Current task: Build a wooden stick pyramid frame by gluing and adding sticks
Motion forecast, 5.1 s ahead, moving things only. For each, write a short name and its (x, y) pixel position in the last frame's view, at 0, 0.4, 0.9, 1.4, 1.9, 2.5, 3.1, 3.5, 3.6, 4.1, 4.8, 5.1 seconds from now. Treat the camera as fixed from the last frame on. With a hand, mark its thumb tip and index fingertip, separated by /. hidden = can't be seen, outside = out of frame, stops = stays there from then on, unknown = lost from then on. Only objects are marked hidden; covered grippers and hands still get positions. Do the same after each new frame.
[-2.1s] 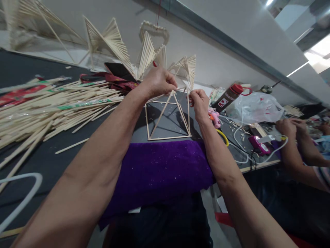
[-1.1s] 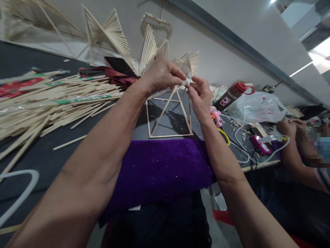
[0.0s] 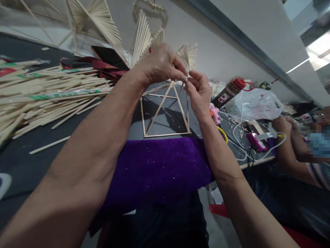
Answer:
wooden stick pyramid frame: (166, 108) (166, 107) (167, 108) (171, 108) (176, 109) stops
left hand: (184, 79)/(187, 77) (187, 79)/(187, 76) (188, 78)/(187, 78) (189, 81)/(190, 79) (184, 80)/(185, 77) (183, 81)/(185, 76) (183, 81)/(187, 78) (185, 82)/(186, 78) (186, 82)/(186, 79) (189, 82)/(182, 78) stops
right hand: (187, 82)/(188, 74) (186, 82)/(188, 73) (193, 75)/(188, 75) (190, 55)/(185, 60) (194, 78)/(195, 83) (186, 85)/(189, 90) (201, 87)/(201, 85) (199, 78)/(200, 81) (195, 75)/(198, 79) (189, 78)/(189, 79) (186, 79)/(188, 78) (185, 80)/(190, 79)

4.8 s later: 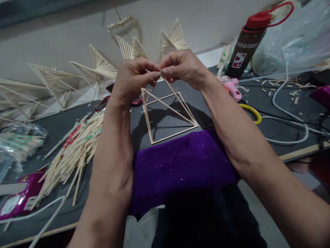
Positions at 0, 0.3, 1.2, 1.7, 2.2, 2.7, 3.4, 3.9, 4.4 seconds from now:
left hand: (164, 77)/(160, 73) (165, 76)/(159, 74) (151, 74)/(155, 70) (143, 64)/(142, 75) unknown
right hand: (160, 75)/(162, 72) (160, 76)/(163, 72) (160, 71)/(165, 69) (169, 41)/(175, 51) (158, 85)/(152, 90) (156, 96)/(158, 99) (153, 96)/(154, 98) (152, 91)/(156, 95) (163, 36)/(169, 51)

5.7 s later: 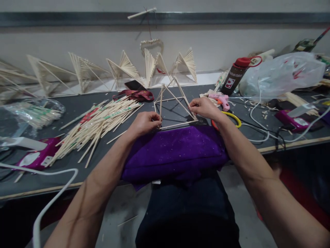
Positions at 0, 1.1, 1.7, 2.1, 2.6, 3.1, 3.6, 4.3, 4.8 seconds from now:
wooden stick pyramid frame: (174, 106) (174, 107) (173, 107) (173, 106) (175, 106) (178, 99) (176, 98) (175, 96) (175, 95)
left hand: (161, 124)/(161, 125) (150, 104)/(155, 103) (152, 102)/(153, 102) (153, 100)/(153, 102) (154, 103)/(155, 104) (155, 96)/(157, 92) (156, 91)/(153, 91) (156, 88)/(156, 89) (160, 111)/(162, 107)
right hand: (191, 110)/(189, 111) (191, 113)/(189, 112) (190, 114)/(189, 115) (190, 115)/(188, 116) (190, 115)/(188, 116) (194, 110)/(192, 111) (194, 109)/(193, 111) (194, 108)/(193, 110) (190, 102)/(188, 105)

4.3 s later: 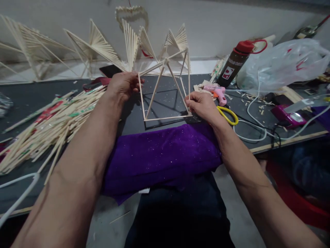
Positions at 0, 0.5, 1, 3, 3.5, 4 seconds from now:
left hand: (140, 77)/(140, 78) (146, 107)/(149, 102) (151, 108)/(153, 109) unknown
right hand: (188, 103)/(186, 105) (183, 96)/(180, 99) (186, 93)/(183, 92) (311, 28)/(287, 52) (235, 88)/(238, 87) (193, 86)/(187, 86)

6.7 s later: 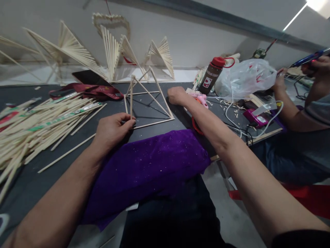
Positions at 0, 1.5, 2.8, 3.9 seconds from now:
wooden stick pyramid frame: (147, 101) (155, 103) (137, 123) (143, 105)
left hand: (134, 123)/(134, 121) (136, 123)/(133, 119) (121, 125)/(124, 117) (115, 110)/(120, 105)
right hand: (170, 100)/(168, 98) (220, 125)/(215, 123) (138, 123)/(148, 121) unknown

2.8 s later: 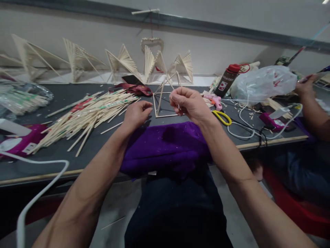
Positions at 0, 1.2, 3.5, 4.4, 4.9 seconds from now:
left hand: (151, 109)/(152, 106) (147, 100)/(150, 99) unknown

